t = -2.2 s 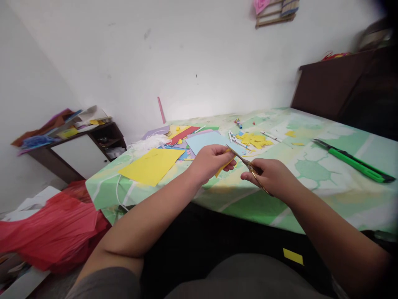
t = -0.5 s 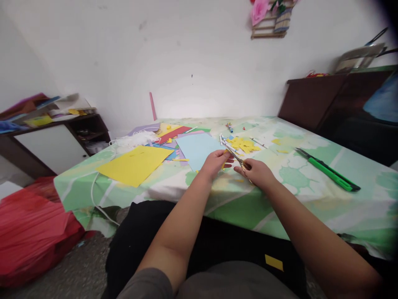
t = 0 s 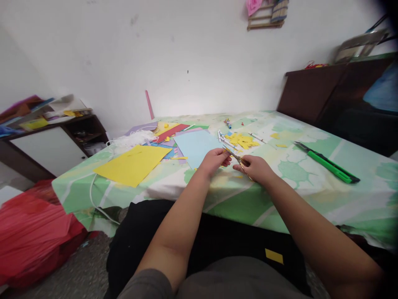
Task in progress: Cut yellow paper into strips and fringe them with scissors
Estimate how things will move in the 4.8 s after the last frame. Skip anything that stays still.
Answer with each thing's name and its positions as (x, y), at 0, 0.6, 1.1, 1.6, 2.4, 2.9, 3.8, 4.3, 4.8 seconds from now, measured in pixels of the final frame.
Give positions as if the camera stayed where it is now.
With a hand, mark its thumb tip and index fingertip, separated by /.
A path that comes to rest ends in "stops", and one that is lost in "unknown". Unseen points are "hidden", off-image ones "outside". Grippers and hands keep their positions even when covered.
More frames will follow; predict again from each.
yellow paper strip: (223, 161) (223, 161) (224, 158) (221, 153) (227, 151) stops

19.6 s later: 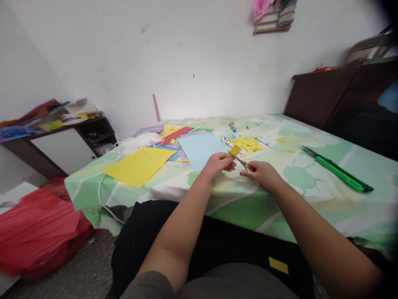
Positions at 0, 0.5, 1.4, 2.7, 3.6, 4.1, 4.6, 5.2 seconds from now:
yellow paper strip: (234, 151) (232, 148) (234, 150) (232, 151) (234, 149) (235, 150) (233, 148) (227, 146)
left hand: (236, 158)/(235, 161) (233, 155)/(233, 159) (235, 157)/(234, 160) (235, 159)/(235, 160) (234, 156)/(233, 159) (234, 155)/(233, 159) (233, 156)/(233, 158) (229, 152)/(228, 154)

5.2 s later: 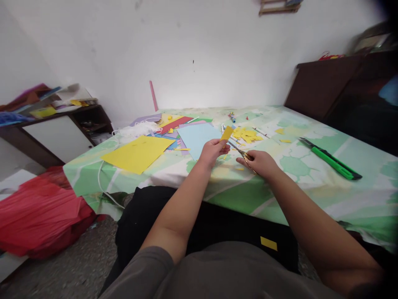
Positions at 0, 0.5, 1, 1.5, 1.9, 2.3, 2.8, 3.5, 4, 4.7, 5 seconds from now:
yellow paper strip: (226, 135) (225, 133) (231, 137) (232, 136) (232, 135) (230, 132) (236, 136) (231, 133) (237, 137) stops
left hand: (228, 140)/(227, 143) (229, 141)/(228, 145) (232, 146)/(232, 149) (232, 146)/(232, 148) (232, 144)/(231, 147) (231, 141)/(230, 146) (235, 145)/(234, 150) (231, 142)/(231, 145) (236, 144)/(235, 149) stops

